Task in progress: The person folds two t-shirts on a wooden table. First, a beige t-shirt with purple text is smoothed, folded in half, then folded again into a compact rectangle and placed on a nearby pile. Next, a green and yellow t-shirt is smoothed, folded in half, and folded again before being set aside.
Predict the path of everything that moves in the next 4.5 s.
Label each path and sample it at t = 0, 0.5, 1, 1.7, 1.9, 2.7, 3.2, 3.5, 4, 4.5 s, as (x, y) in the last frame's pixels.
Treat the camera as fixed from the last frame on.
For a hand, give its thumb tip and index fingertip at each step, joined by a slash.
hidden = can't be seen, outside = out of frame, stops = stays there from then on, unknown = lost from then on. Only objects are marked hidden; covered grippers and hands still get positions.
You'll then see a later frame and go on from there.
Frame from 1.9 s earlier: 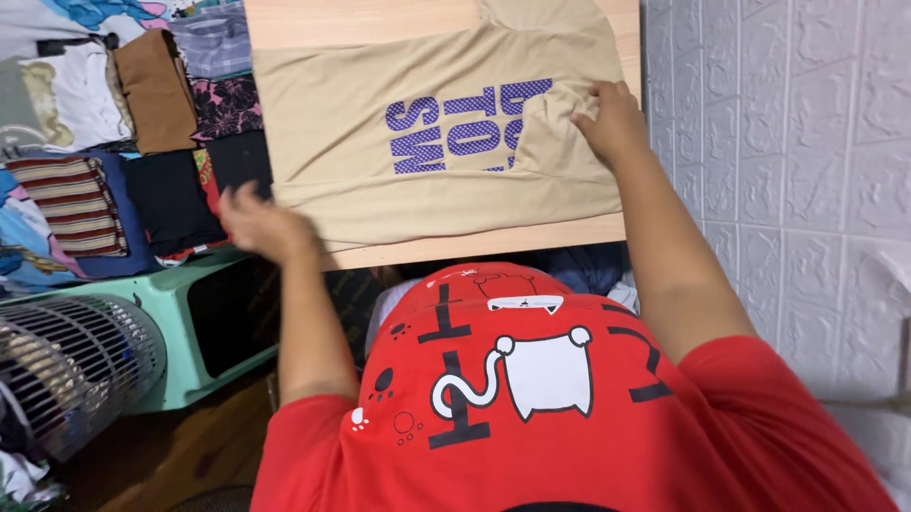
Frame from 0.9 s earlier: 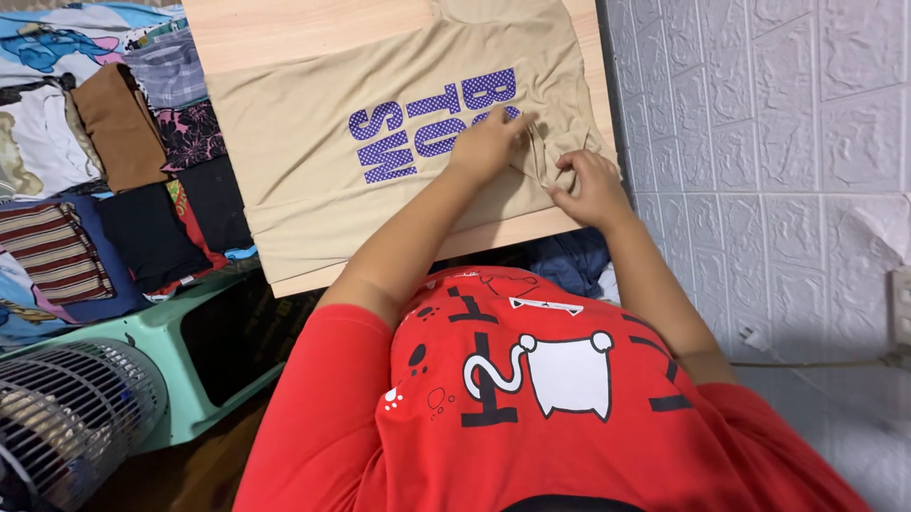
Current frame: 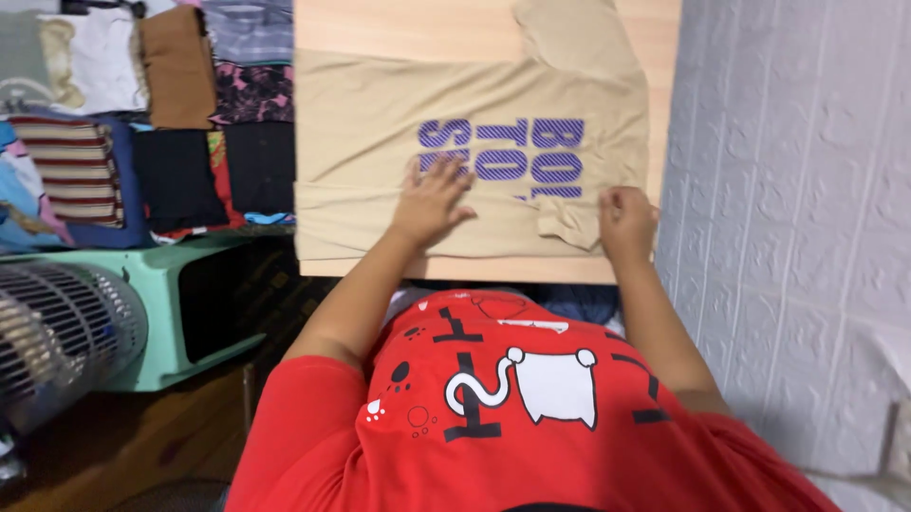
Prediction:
beige t-shirt with purple text: (477, 154) (455, 181) (457, 190) (474, 192) (471, 187) (471, 188) (459, 192) (458, 191) (466, 187) (446, 190)
left hand: (474, 215)/(471, 173) (302, 118)/(291, 90) (296, 118)/(295, 105) (330, 172)/(322, 158) (503, 189)/(504, 161) (536, 220)/(541, 205) (523, 174)/(505, 148) (519, 180)/(504, 148) (529, 186)/(519, 140) (434, 204)/(433, 196)
right hand: (603, 194)/(610, 194) (579, 57)/(594, 34) (590, 48)/(593, 64) (592, 214)/(600, 195) (599, 188)/(607, 176) (609, 224)/(612, 216) (617, 148)/(628, 126) (637, 136)/(641, 128) (605, 187)/(609, 186) (607, 205)/(612, 181)

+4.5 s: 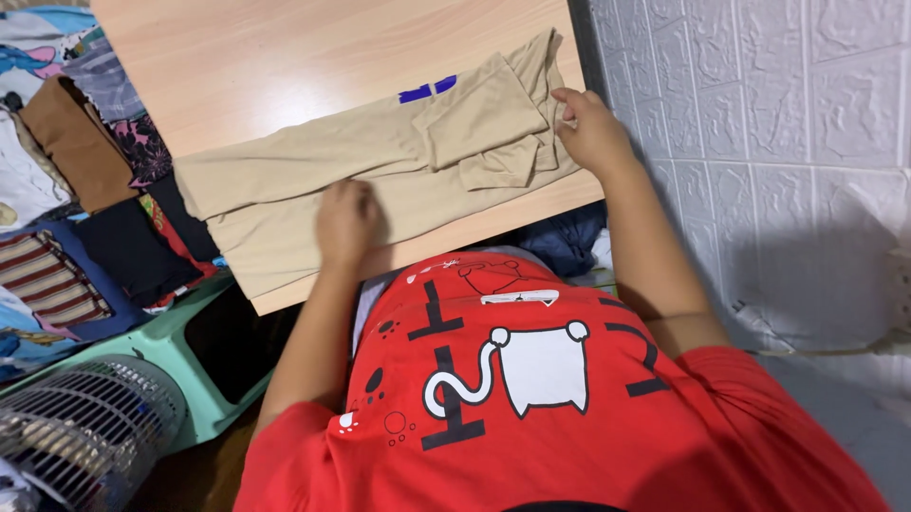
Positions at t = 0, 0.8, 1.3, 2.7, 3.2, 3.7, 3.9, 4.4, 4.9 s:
beige t-shirt with purple text: (382, 174) (410, 164) (433, 157) (432, 157) (429, 158) (429, 162) (424, 161) (419, 150) (427, 150)
left hand: (370, 197)/(367, 188) (254, 298)/(250, 286) (239, 198)/(247, 201) (316, 194)/(315, 180) (282, 287)/(275, 261) (223, 237)/(230, 235) (253, 240)/(257, 234) (224, 214)/(227, 210) (232, 230)/(238, 239)
right hand: (560, 130)/(558, 100) (618, 149)/(627, 143) (589, 80)/(601, 92) (570, 94)/(573, 77) (606, 148)/(607, 121) (608, 88)/(609, 93) (583, 118)/(590, 116) (597, 72)/(599, 73) (618, 111)/(621, 107)

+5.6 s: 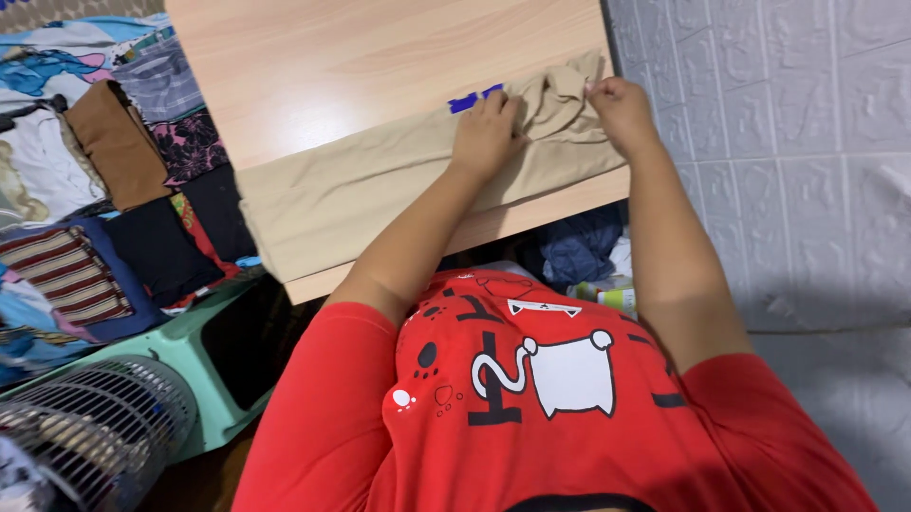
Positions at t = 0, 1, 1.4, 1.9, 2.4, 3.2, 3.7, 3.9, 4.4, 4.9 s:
beige t-shirt with purple text: (427, 174) (420, 178) (408, 179) (419, 179) (426, 170) (415, 171) (426, 170) (438, 176) (429, 191) (427, 197)
left hand: (526, 132)/(518, 107) (507, 200)/(513, 179) (518, 170)/(520, 126) (516, 208)/(521, 187) (520, 173)/(528, 141) (381, 194)/(347, 163) (207, 236)/(258, 223) (222, 236)/(264, 223) (254, 253)/(248, 260) (264, 287)/(270, 280)
right hand: (588, 89)/(591, 99) (629, 131)/(623, 129) (566, 167)/(571, 152) (568, 202)/(584, 199) (588, 94)/(592, 72) (510, 135)/(542, 72) (424, 192)/(422, 145) (373, 226)/(363, 194) (331, 223)/(334, 210) (328, 221)/(338, 215)

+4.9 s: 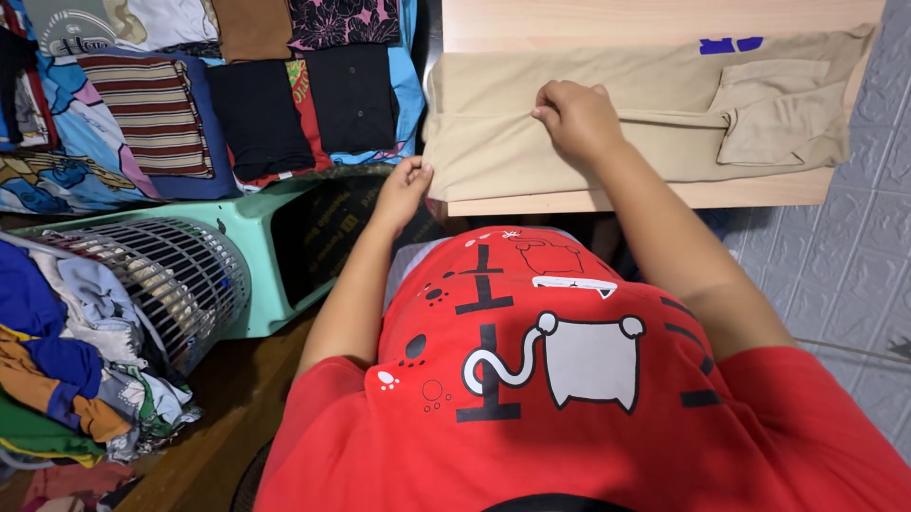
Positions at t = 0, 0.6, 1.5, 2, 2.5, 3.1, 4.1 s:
beige t-shirt with purple text: (641, 117) (629, 107) (705, 95) (698, 89) (700, 101) (699, 116) (579, 88)
left hand: (430, 167)/(432, 164) (423, 97)/(418, 96) (515, 162)/(519, 148) (518, 148)/(517, 137) (550, 32)/(545, 31) (532, 188)/(517, 191) (670, 158)/(676, 144)
right hand: (537, 111)/(544, 110) (519, 157)/(524, 115) (607, 100)/(598, 69) (624, 104)/(642, 59) (635, 87)/(653, 59) (533, 88)/(543, 90) (672, 23)/(674, 6)

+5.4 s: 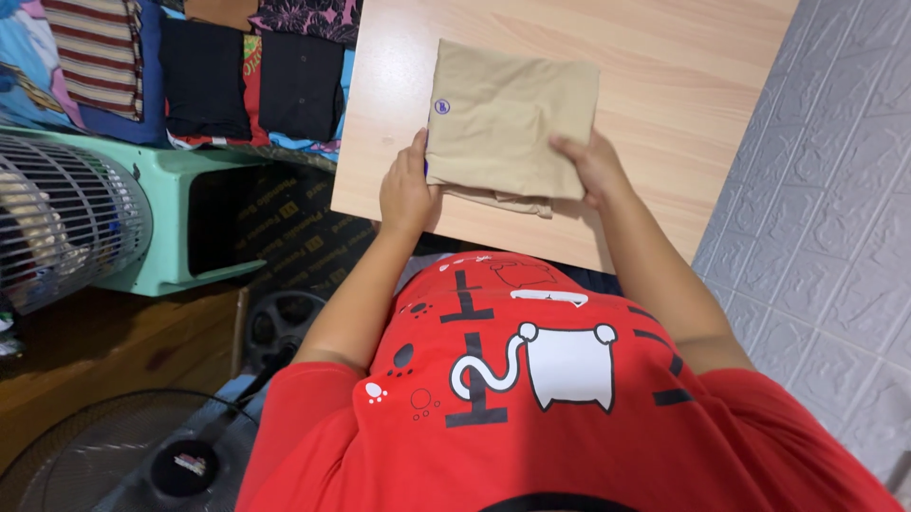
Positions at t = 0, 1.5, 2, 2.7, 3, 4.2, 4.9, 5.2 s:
beige t-shirt with purple text: (510, 125) (525, 144) (530, 140) (532, 142) (529, 147) (435, 198) outside outside
left hand: (435, 177)/(420, 130) (491, 184)/(498, 142) (514, 196)/(525, 172) (476, 180)/(465, 155) (520, 207)/(527, 180) (421, 211)/(415, 190) (106, 103)/(116, 91) outside
right hand: (555, 138)/(554, 124) (524, 157)/(544, 120) (582, 144)/(579, 106) (568, 167)/(589, 157) (590, 124)/(598, 118) (461, 199)/(461, 185) (155, 102)/(151, 77) outside

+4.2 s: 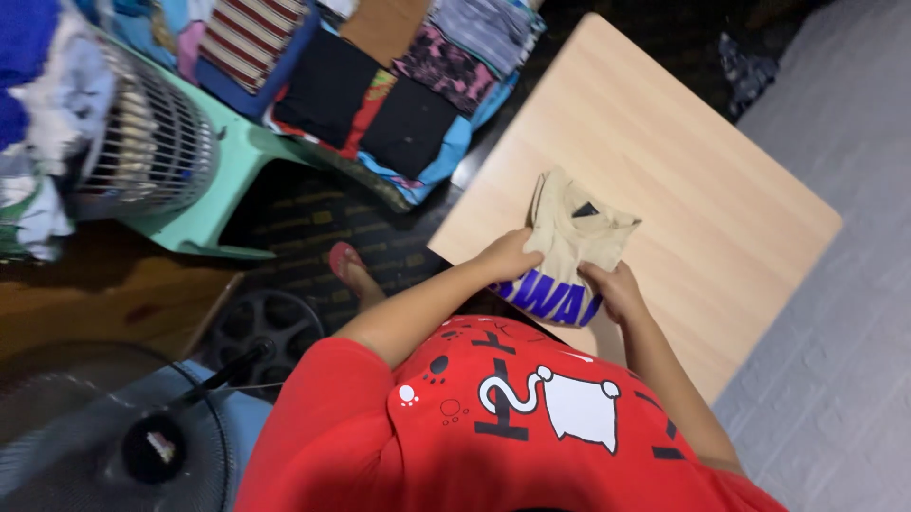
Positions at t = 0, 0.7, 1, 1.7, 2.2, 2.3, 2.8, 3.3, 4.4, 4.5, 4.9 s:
beige t-shirt with purple text: (569, 249) (315, 43) outside outside outside stops
green and yellow t-shirt: hidden (12, 60) (12, 60) (12, 60) (12, 60) (12, 60) (12, 60) (180, 161) (646, 119) (661, 167) (774, 245)
left hand: (541, 254)/(537, 234) (338, 59)/(346, 54) outside outside outside outside (362, 31)/(361, 19) (254, 111)/(188, 66) (514, 146)/(530, 92) (555, 172)/(566, 140) (760, 146)/(762, 158)
right hand: (584, 260)/(582, 248) (391, 76)/(393, 57) outside outside outside outside (357, 40)/(334, 8) (258, 93)/(230, 69) (702, 127)/(713, 70) (763, 168)/(778, 132) (892, 290)/(902, 290)

